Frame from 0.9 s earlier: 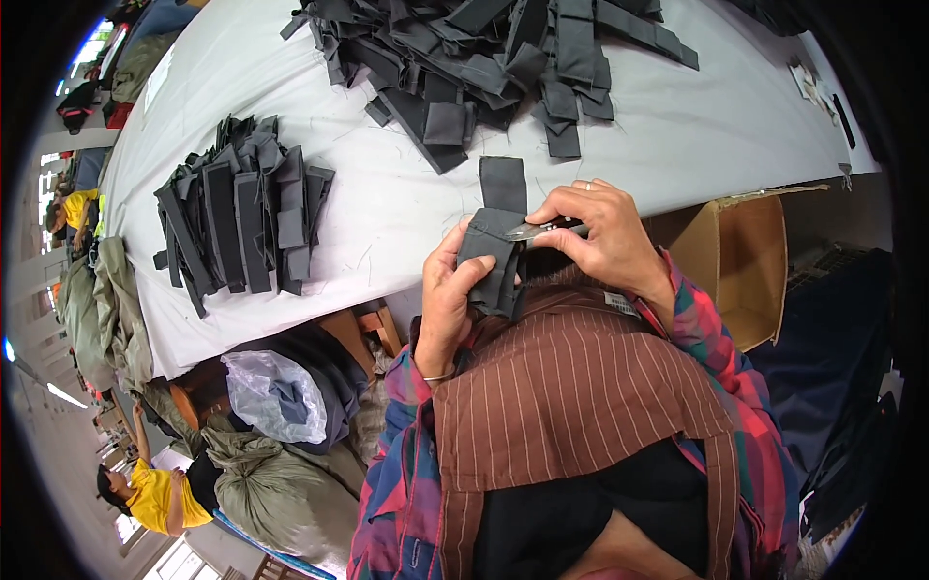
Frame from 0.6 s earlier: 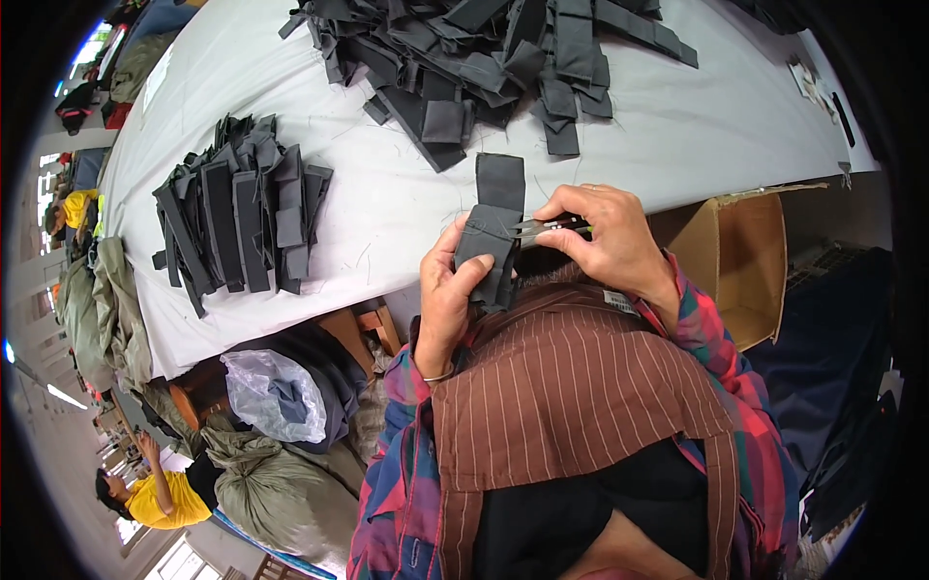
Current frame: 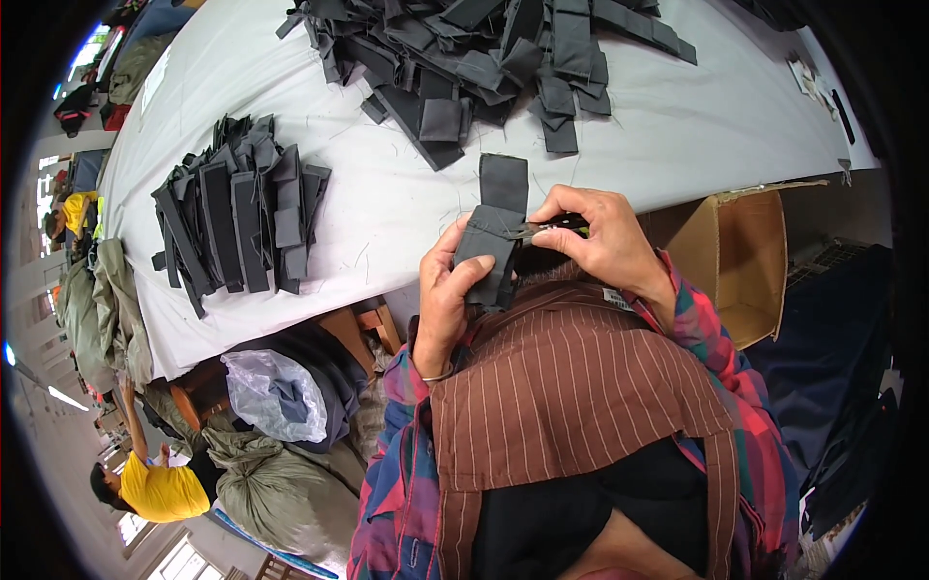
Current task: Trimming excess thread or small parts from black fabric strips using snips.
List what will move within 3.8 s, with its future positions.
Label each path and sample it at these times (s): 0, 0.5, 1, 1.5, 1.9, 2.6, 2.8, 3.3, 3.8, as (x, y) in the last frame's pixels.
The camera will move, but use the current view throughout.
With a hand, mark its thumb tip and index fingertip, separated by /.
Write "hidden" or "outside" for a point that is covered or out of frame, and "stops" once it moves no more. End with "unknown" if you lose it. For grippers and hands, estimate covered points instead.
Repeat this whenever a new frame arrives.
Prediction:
black fabric strip: (495, 233) (497, 236) (498, 229) (504, 228) (508, 230) (505, 247) (495, 249) (513, 253) (483, 242)
thread snips with neon green ribbon: (547, 228) (549, 229) (536, 229) (534, 233) (537, 232) (558, 225) (600, 212) (540, 231) (587, 210)
left hand: (483, 262)/(492, 219) (483, 264)/(498, 223) (502, 260)/(488, 210) (511, 260)/(490, 210) (512, 261)/(492, 211) (504, 277)/(500, 224) (483, 276)/(495, 225) (508, 280)/(507, 236) (467, 260)/(478, 220)
right hand: (541, 238)/(545, 222) (545, 242)/(548, 224) (534, 236)/(534, 218) (526, 235)/(533, 229) (527, 233)/(532, 222) (544, 223)/(541, 213) (559, 221)/(563, 217) (553, 223)/(541, 212) (548, 217)/(553, 212)

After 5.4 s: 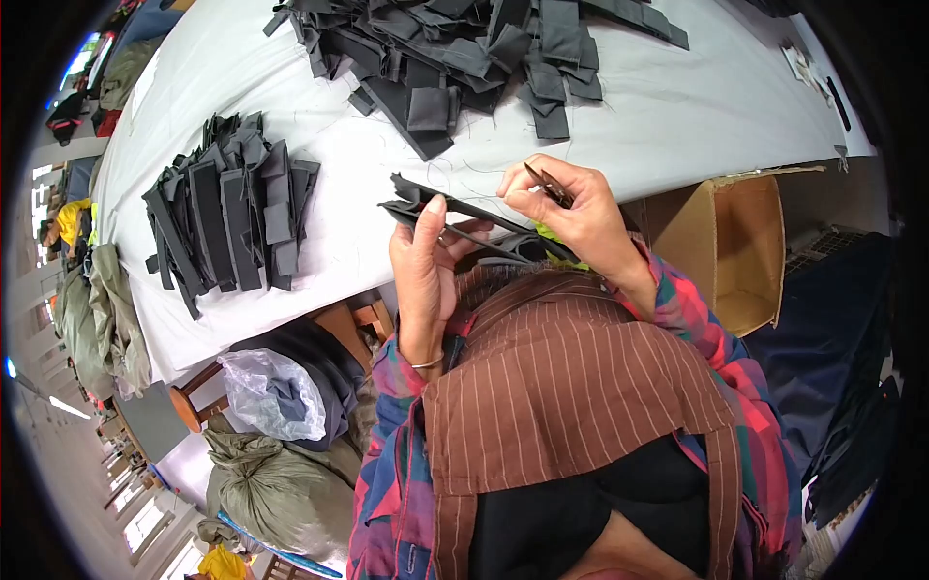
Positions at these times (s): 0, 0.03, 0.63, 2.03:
black fabric strip: (467, 219) (464, 219) (479, 234) (475, 263)
thread snips with neon green ribbon: (550, 187) (551, 187) (566, 172) (552, 239)
left hand: (434, 202)/(452, 198) (427, 201)/(444, 194) (446, 211)/(450, 211) (470, 225)/(458, 224)
right hand: (510, 195)/(517, 198) (510, 196)/(518, 199) (526, 183)/(533, 187) (512, 257)/(514, 258)

